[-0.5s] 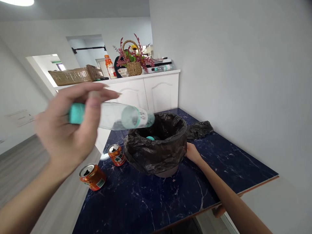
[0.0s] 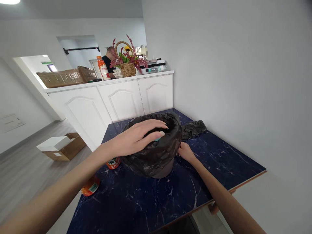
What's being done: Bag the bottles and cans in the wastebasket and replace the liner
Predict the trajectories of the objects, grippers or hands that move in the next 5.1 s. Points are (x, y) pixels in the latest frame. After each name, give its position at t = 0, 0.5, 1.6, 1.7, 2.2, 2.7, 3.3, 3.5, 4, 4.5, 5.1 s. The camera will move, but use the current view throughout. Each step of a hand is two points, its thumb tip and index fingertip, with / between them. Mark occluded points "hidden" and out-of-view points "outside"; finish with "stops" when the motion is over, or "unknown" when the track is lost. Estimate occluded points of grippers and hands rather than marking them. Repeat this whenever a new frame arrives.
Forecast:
orange soda can: (113, 163) (113, 163) (130, 118) (141, 123) (149, 136) stops
orange soda can: (91, 187) (91, 187) (91, 187) (91, 187) (91, 187) (87, 184) (107, 119) (146, 125) (155, 135) stops
black trash bag with bottles and cans: (155, 153) (155, 153) (155, 153) (155, 153) (155, 153) (155, 153) (155, 153) (155, 153) (155, 153) (151, 148) (147, 145)
left hand: (163, 134)/(169, 129) (118, 133)/(115, 129) (129, 122)/(122, 104) (141, 129)/(137, 110) (116, 132)/(113, 121) (96, 182)/(98, 169) (106, 119)/(101, 112) (145, 128)/(141, 113) (136, 119)/(134, 115) (125, 133)/(131, 140) (127, 125)/(128, 127)
right hand: (170, 145)/(172, 146) (174, 144)/(174, 151) (174, 145)/(174, 151) (174, 144)/(174, 151) (174, 145)/(174, 151) (175, 146)/(175, 152) (175, 147)/(175, 152) (174, 145)/(174, 151) (174, 144)/(174, 151) (173, 141)/(175, 148) (170, 122)/(180, 131)

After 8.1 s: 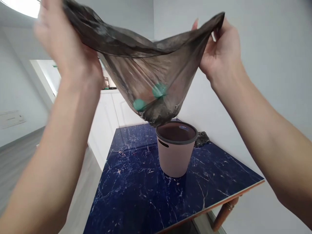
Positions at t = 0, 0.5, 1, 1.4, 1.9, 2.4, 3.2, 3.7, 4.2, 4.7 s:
black trash bag with bottles and cans: (149, 75) (116, 162) (114, 176) (122, 185) (133, 192) (134, 186) (145, 194) (145, 191) (145, 192) (147, 200)
right hand: (216, 26)/(217, 27) (166, 76)/(180, 95) (134, 148)/(136, 141) (117, 201)/(122, 144) (122, 175)/(119, 165) (157, 164)/(157, 161) (189, 212)/(187, 182) (172, 172)/(157, 174) (176, 171)/(164, 176) (150, 184)/(148, 189)

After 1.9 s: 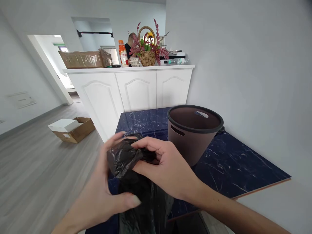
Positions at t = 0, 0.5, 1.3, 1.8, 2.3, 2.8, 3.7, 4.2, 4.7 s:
black trash bag with bottles and cans: (142, 189) (144, 180) (154, 185) (156, 185) (156, 186) (157, 192) (163, 182) (162, 185) (161, 189)
left hand: (139, 185)/(127, 138) (111, 154)/(125, 150) (114, 154)/(112, 165) (116, 154)/(111, 168) (123, 154)/(123, 168) (157, 171)/(149, 162) (157, 171)/(149, 158) unknown
right hand: (128, 166)/(123, 153) (175, 155)/(174, 151) (208, 210)/(201, 173) (189, 164)/(170, 165) (194, 163)/(179, 168) (160, 174)/(157, 178) (150, 213)/(148, 181) unknown

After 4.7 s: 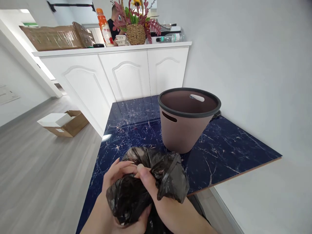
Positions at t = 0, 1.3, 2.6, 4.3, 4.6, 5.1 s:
black trash bag with bottles and cans: (146, 185) (154, 186) (146, 183) (255, 150) (236, 128) (228, 126)
left hand: (144, 196)/(129, 165) (144, 181)/(156, 179) (107, 160)/(106, 167) (142, 136)/(145, 145) (146, 137)/(146, 146) (147, 138)/(147, 147)
right hand: (134, 170)/(121, 170) (168, 171)/(160, 180) (185, 183)/(179, 186) (284, 132)/(285, 132) (255, 116)/(255, 118) (240, 115)/(243, 114)

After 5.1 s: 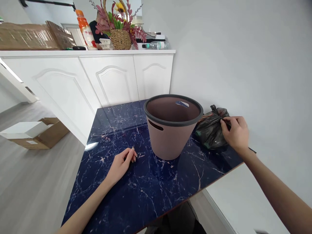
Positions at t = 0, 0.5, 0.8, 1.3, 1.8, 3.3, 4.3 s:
black trash bag with bottles and cans: (213, 130) (220, 128) stops
left hand: (135, 149)/(136, 159) (139, 152)/(139, 161) (142, 158)/(139, 165) (138, 165)/(128, 172) (135, 165)/(128, 171) (135, 164)/(130, 172) (135, 165)/(130, 174)
right hand: (221, 121)/(224, 119) (192, 149)/(189, 149) (188, 150)/(186, 151) (189, 149)/(186, 151) (189, 149)/(186, 151) (185, 147)/(183, 146) (184, 144)/(182, 140)

